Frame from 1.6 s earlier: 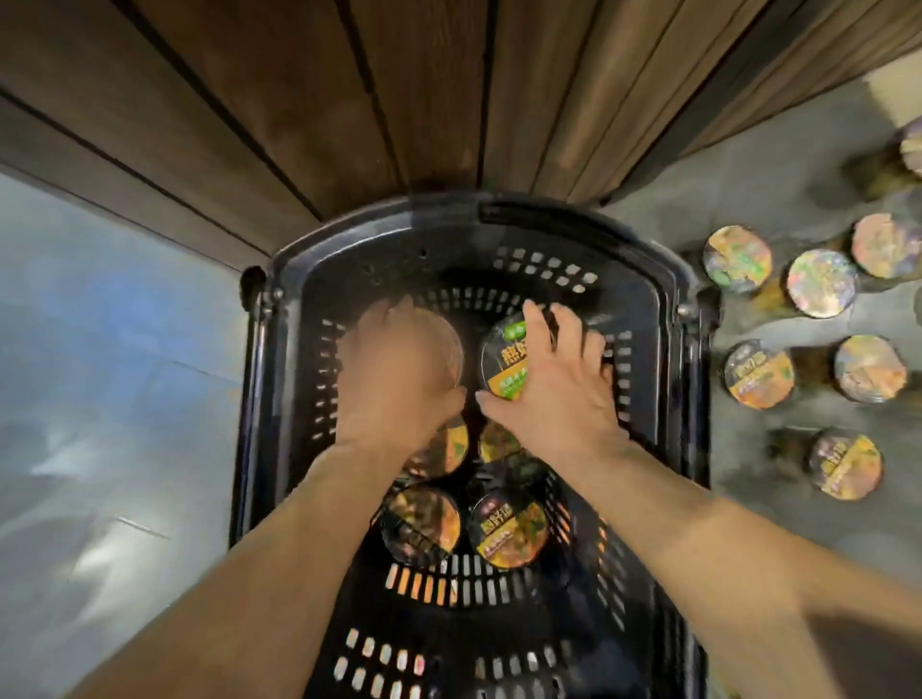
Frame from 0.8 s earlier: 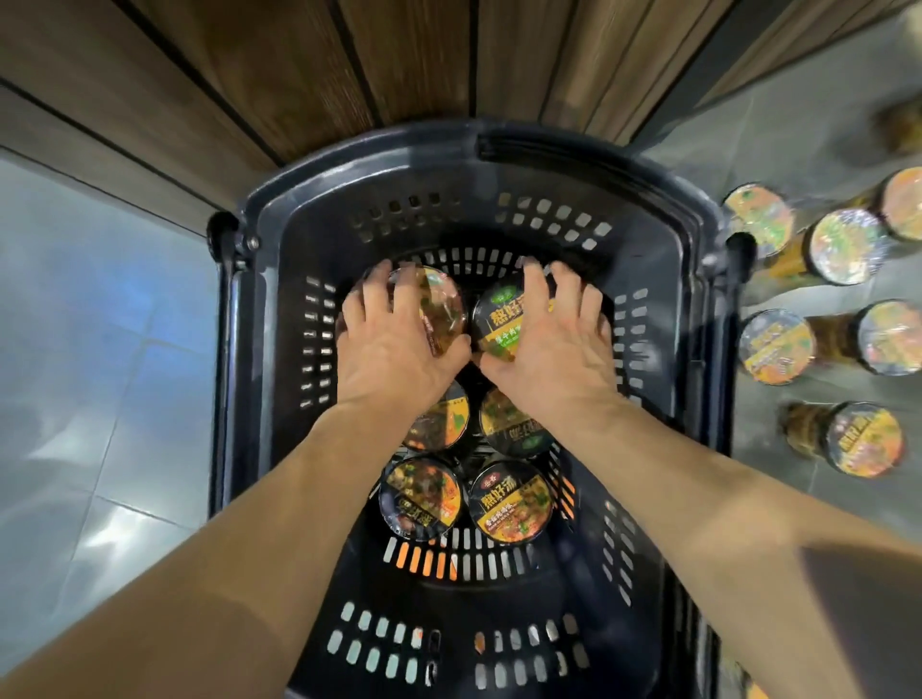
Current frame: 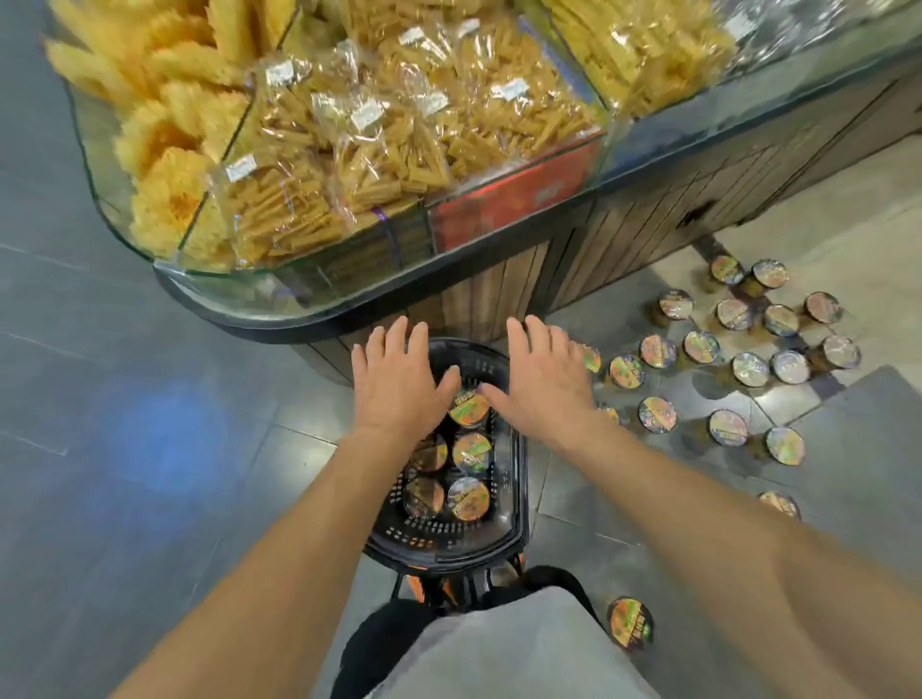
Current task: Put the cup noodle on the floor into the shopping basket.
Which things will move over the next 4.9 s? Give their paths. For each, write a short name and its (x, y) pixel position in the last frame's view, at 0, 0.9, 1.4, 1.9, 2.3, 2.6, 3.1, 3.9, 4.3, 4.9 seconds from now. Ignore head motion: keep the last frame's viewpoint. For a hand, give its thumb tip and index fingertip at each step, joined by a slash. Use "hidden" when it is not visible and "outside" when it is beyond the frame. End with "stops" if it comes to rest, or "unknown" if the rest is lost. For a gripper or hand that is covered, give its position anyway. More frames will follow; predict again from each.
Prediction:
cup noodle with green-labelled lid: (630, 623) (630, 623) (630, 623) (630, 623) (630, 623) (630, 623) (636, 613) (694, 519) (688, 510) (846, 475)
cup noodle with navy and orange lid: (652, 467) (652, 467) (652, 467) (652, 467) (652, 467) (652, 467) (652, 467) (652, 467) (654, 468) (772, 417)
left hand: (454, 362)/(418, 321) (791, 662)/(764, 507) outside (806, 673)/(819, 611) (685, 606)/(701, 568) (639, 592)/(653, 562) (632, 580)/(646, 551) (665, 493)/(684, 458) (652, 489)/(672, 453) (779, 456)/(796, 388)
right hand: (479, 381)/(517, 314) outside outside outside (672, 633)/(719, 648) (621, 607)/(667, 620) (613, 600)/(659, 604) (671, 512)/(715, 505) (666, 504)/(707, 493) (805, 468)/(862, 442)

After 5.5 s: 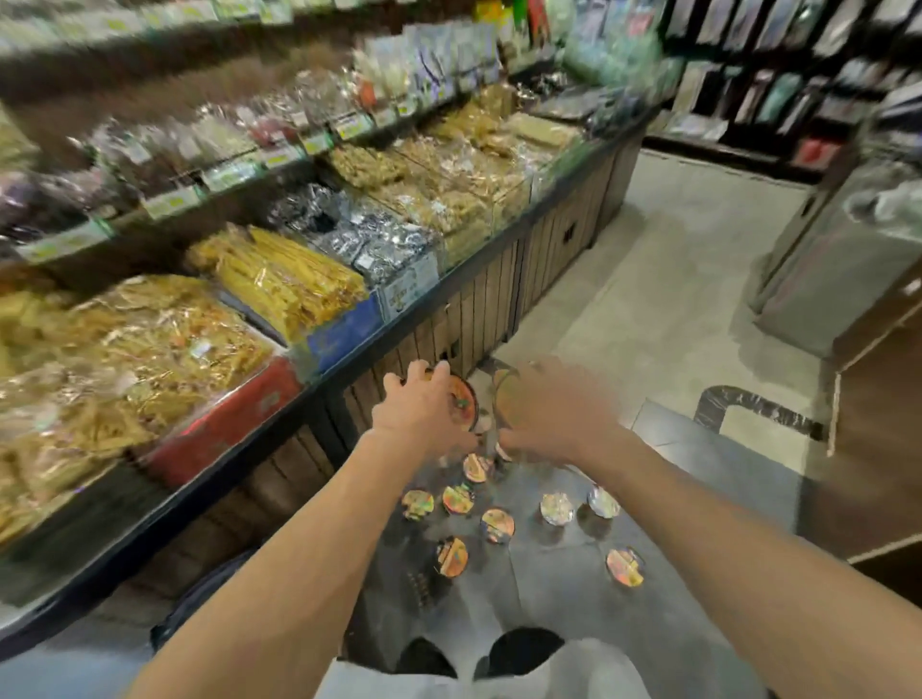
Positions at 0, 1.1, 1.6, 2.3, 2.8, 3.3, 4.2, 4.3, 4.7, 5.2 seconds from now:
cup noodle with green-labelled lid: (524, 399) (124, 559) (56, 659) (227, 644) (293, 664) (305, 665) stops
cup noodle with navy and orange lid: (447, 404) outside outside (156, 688) (241, 694) (258, 687) stops
left hand: (478, 439)/(442, 360) (66, 664)/outside outside outside/(139, 650) outside/(231, 660) outside/(246, 657) (182, 677)/(160, 646) (153, 685)/(128, 653) (69, 651)/(34, 597) (115, 663)/(84, 574)
right hand: (496, 435)/(519, 362) (94, 648)/(99, 505) outside/(45, 601) (202, 692)/(217, 605) outside/(282, 635) outside/(291, 638) (211, 656)/(236, 595) (192, 652)/(221, 584) (108, 632)/(162, 535) (160, 662)/(236, 546)

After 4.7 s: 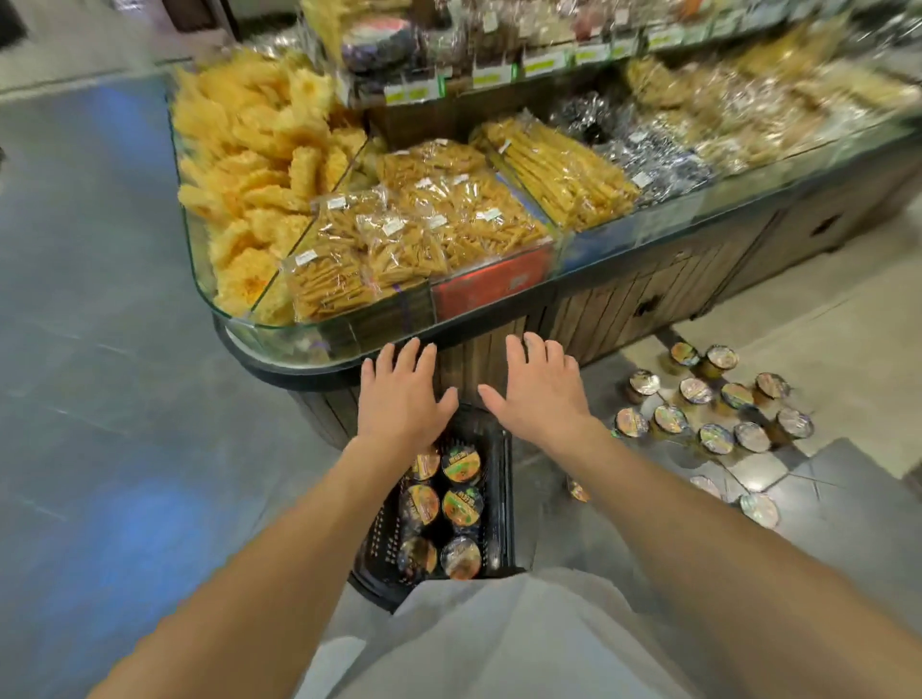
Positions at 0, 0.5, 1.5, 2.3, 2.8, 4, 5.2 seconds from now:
cup noodle with navy and orange lid: (579, 489) (579, 489) (579, 489) (579, 489) (579, 489) (593, 467) (742, 206)
cup noodle with navy and orange lid: (636, 478) (636, 478) (636, 478) (636, 478) (636, 478) (641, 466) (826, 216)
left hand: (454, 383)/(429, 340) (545, 391)/(519, 327) (740, 372)/(708, 329) (671, 382)/(657, 358) (636, 453)/(620, 427) (608, 483)/(600, 447) (781, 227)/(751, 184)
right hand: (480, 382)/(515, 334) (575, 404)/(634, 351) (787, 383)/(815, 361) (698, 390)/(724, 377) (648, 453)/(669, 439) (626, 473)/(641, 448) (794, 225)/(824, 188)

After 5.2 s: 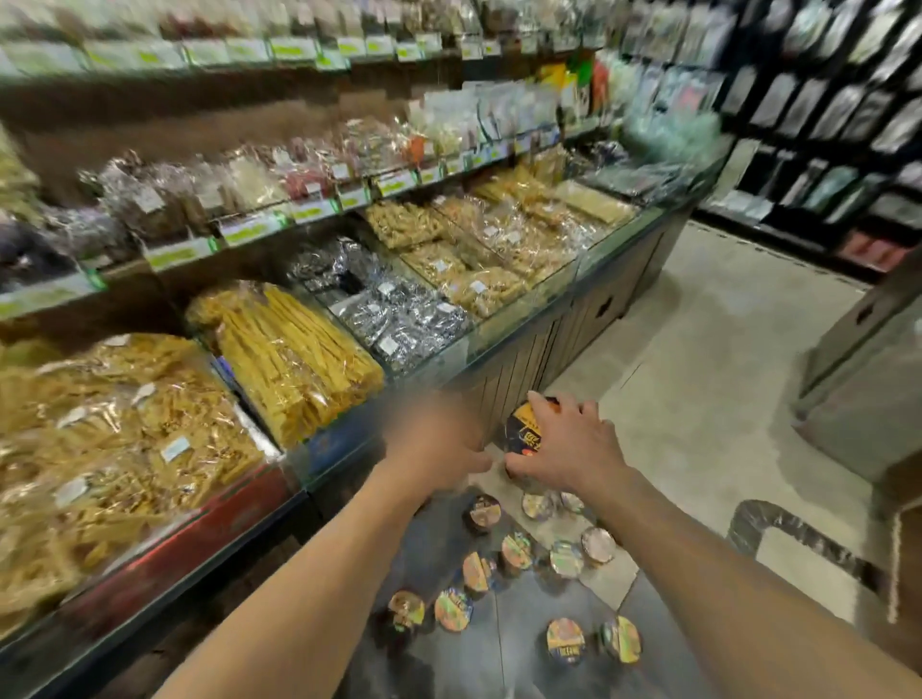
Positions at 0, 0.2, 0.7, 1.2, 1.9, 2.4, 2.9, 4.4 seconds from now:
cup noodle with navy and orange lid: (444, 435) (451, 416) (426, 476) outside outside outside outside outside
cup noodle with navy and orange lid: (536, 429) (543, 409) (524, 449) (329, 670) outside outside outside outside
left hand: (491, 457)/(458, 391) (490, 437)/(457, 375) (482, 491)/(422, 403) outside/(149, 627) outside outside outside outside
right hand: (502, 456)/(530, 391) (509, 438)/(536, 365) (495, 498)/(501, 399) outside/(299, 578) outside outside outside outside

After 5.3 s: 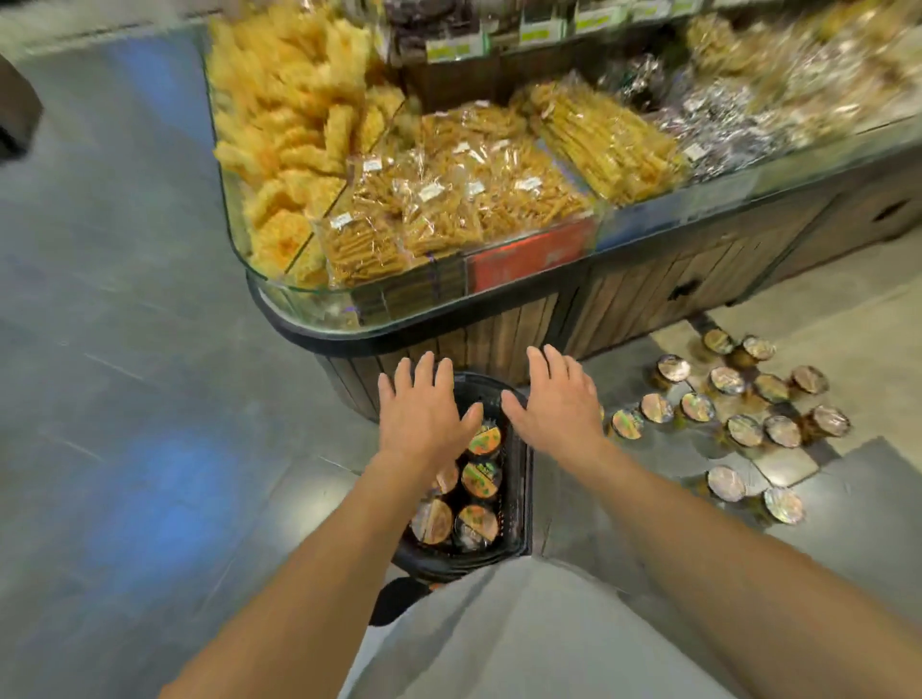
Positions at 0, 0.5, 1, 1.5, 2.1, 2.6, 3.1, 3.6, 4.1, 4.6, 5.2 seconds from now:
cup noodle with green-labelled lid: (589, 411) (589, 411) (589, 411) (589, 411) (589, 411) (589, 411) (590, 410) (608, 386) (672, 312) (755, 226) (752, 260)
cup noodle with green-labelled lid: (627, 424) (627, 424) (627, 424) (627, 424) (627, 424) (627, 424) (624, 421) (647, 404) (722, 326) (842, 233) (854, 261)
left hand: (479, 397)/(444, 353) (632, 360)/(591, 304) (771, 367)/(730, 313) (741, 318)/(711, 283) (664, 352)/(648, 328) (614, 412)/(607, 385) (595, 429)/(598, 397) (615, 405)/(615, 370) (687, 333)/(680, 292) (785, 255)/(763, 200) (799, 288)/(753, 215)
right hand: (506, 388)/(535, 345) (658, 364)/(693, 319) (805, 372)/(841, 333) (765, 326)/(790, 301) (685, 358)/(700, 341) (624, 418)/(640, 401) (612, 429)/(624, 404) (631, 413)/(645, 386) (701, 337)/(720, 299) (811, 254)/(840, 200) (825, 293)/(834, 215)

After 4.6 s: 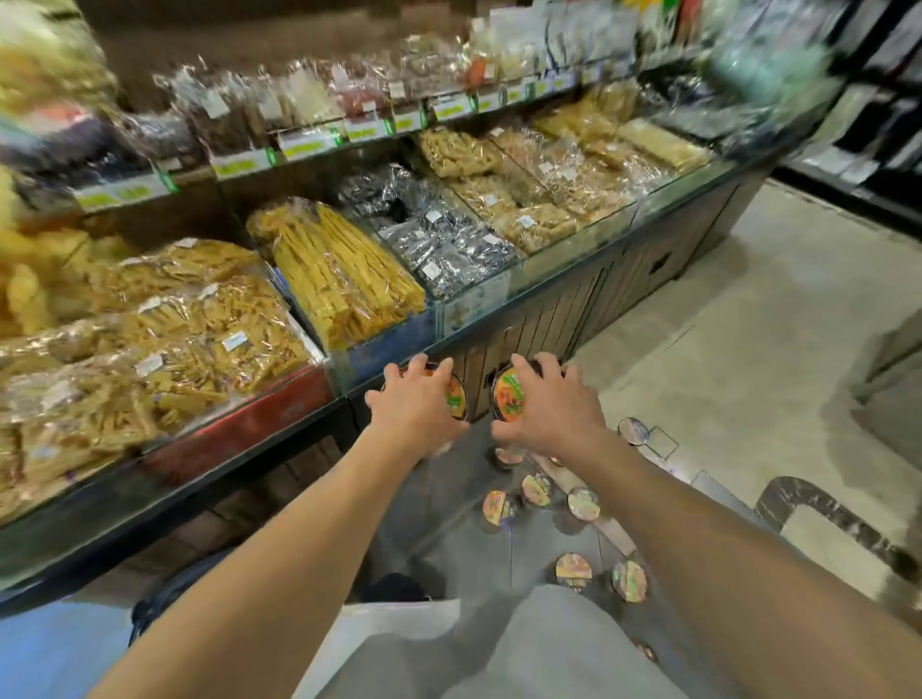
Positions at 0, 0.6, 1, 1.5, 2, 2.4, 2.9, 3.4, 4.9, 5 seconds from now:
cup noodle with green-labelled lid: (436, 396) (340, 550) outside outside outside (157, 647) (210, 623) (209, 623) outside hidden
cup noodle with green-labelled lid: (520, 395) (464, 509) (217, 692) outside (157, 682) (234, 627) (266, 607) (261, 611) outside outside
left hand: (472, 426)/(449, 357) (403, 557)/(352, 450) outside/(61, 634) outside outside/(56, 661) (189, 662)/(171, 602) (237, 634)/(223, 583) (234, 634)/(216, 583) outside/(155, 596) outside/(227, 590)
right hand: (491, 427)/(517, 354) (431, 560)/(446, 433) outside/(220, 574) outside outside/(149, 625) (207, 667)/(225, 587) (241, 641)/(252, 580) (241, 641)/(254, 580) outside/(367, 619) outside/(442, 628)

